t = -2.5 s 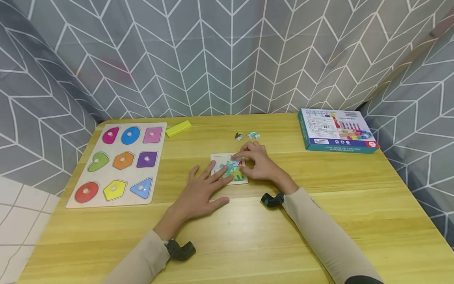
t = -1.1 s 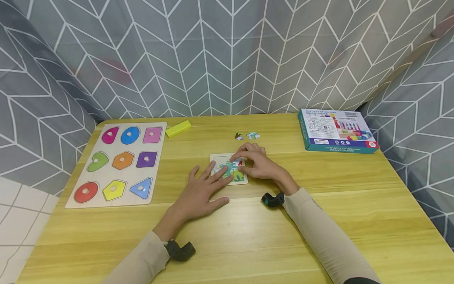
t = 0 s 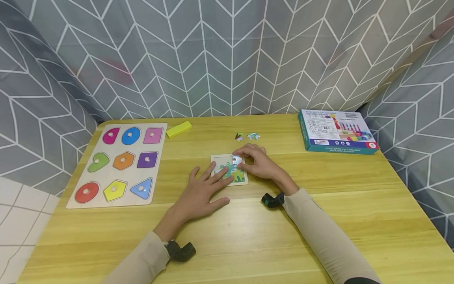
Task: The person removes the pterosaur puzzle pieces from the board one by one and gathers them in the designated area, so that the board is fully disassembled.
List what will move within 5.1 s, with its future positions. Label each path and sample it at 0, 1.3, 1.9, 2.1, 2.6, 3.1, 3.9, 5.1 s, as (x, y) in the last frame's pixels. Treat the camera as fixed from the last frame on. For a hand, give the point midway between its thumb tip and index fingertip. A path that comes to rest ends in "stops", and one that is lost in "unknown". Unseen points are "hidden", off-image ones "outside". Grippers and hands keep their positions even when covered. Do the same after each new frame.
white puzzle piece with red tip: (237, 160) (238, 160) (238, 158) (239, 157) (256, 144) (268, 139) (268, 137) (268, 135)
right hand: (233, 161) (231, 162) (232, 159) (234, 158) (250, 144) (262, 139) (263, 136) (265, 133)

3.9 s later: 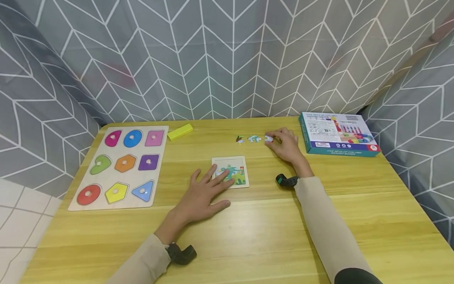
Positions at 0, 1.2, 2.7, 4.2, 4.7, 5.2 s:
right hand: (264, 138) (266, 135) (270, 133) (227, 166) stops

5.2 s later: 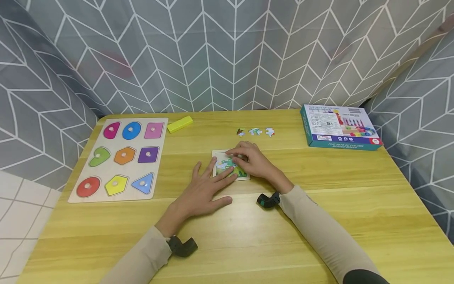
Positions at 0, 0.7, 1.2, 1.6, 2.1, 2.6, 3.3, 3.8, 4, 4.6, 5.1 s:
pale blue and white puzzle piece: (221, 165) (222, 164) (222, 164) (222, 164) (221, 165) (221, 165) (221, 164) (222, 161) (226, 155) (241, 144) (243, 144)
teal pterosaur body puzzle piece: (230, 163) (230, 163) (230, 163) (230, 163) (230, 163) (230, 163) (230, 163) (230, 163) (230, 163) (221, 160) (217, 158)
square pterosaur puzzle board: (231, 165) (231, 165) (231, 165) (231, 165) (231, 165) (231, 165) (231, 165) (231, 165) (231, 165) (220, 161) (216, 160)
right hand: (227, 157) (222, 160) (222, 161) (222, 162) (222, 162) (222, 161) (220, 162) (222, 158) (227, 152) (242, 141) (243, 142)

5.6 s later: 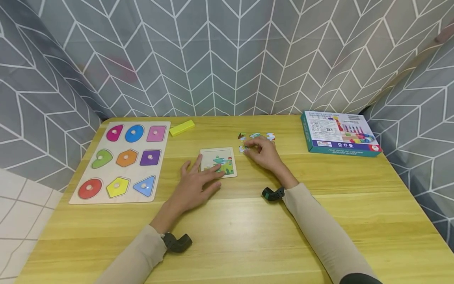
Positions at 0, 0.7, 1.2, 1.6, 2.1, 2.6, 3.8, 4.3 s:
right hand: (243, 148) (241, 147) (242, 144) (226, 158) (220, 163) (220, 165) (216, 161) (216, 161)

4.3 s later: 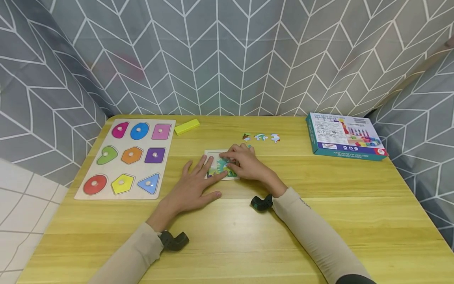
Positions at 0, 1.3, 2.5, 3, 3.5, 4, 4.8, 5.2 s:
teal pterosaur body puzzle piece: (222, 163) (222, 164) (222, 164) (222, 164) (222, 164) (221, 163) (231, 158) (243, 150)
right hand: (220, 160) (221, 160) (221, 160) (221, 160) (221, 159) (220, 158) (231, 150) (243, 144)

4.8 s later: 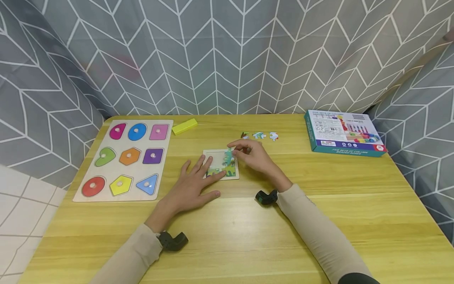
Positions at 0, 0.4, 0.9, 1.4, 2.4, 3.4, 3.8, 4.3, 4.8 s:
teal pterosaur body puzzle piece: (229, 157) (241, 149) (256, 143) (260, 147) (259, 148) (259, 147) (258, 147) hidden hidden
right hand: (228, 149) (241, 143) (257, 138) (260, 142) (259, 144) (257, 147) (257, 146) (247, 148) (234, 159)

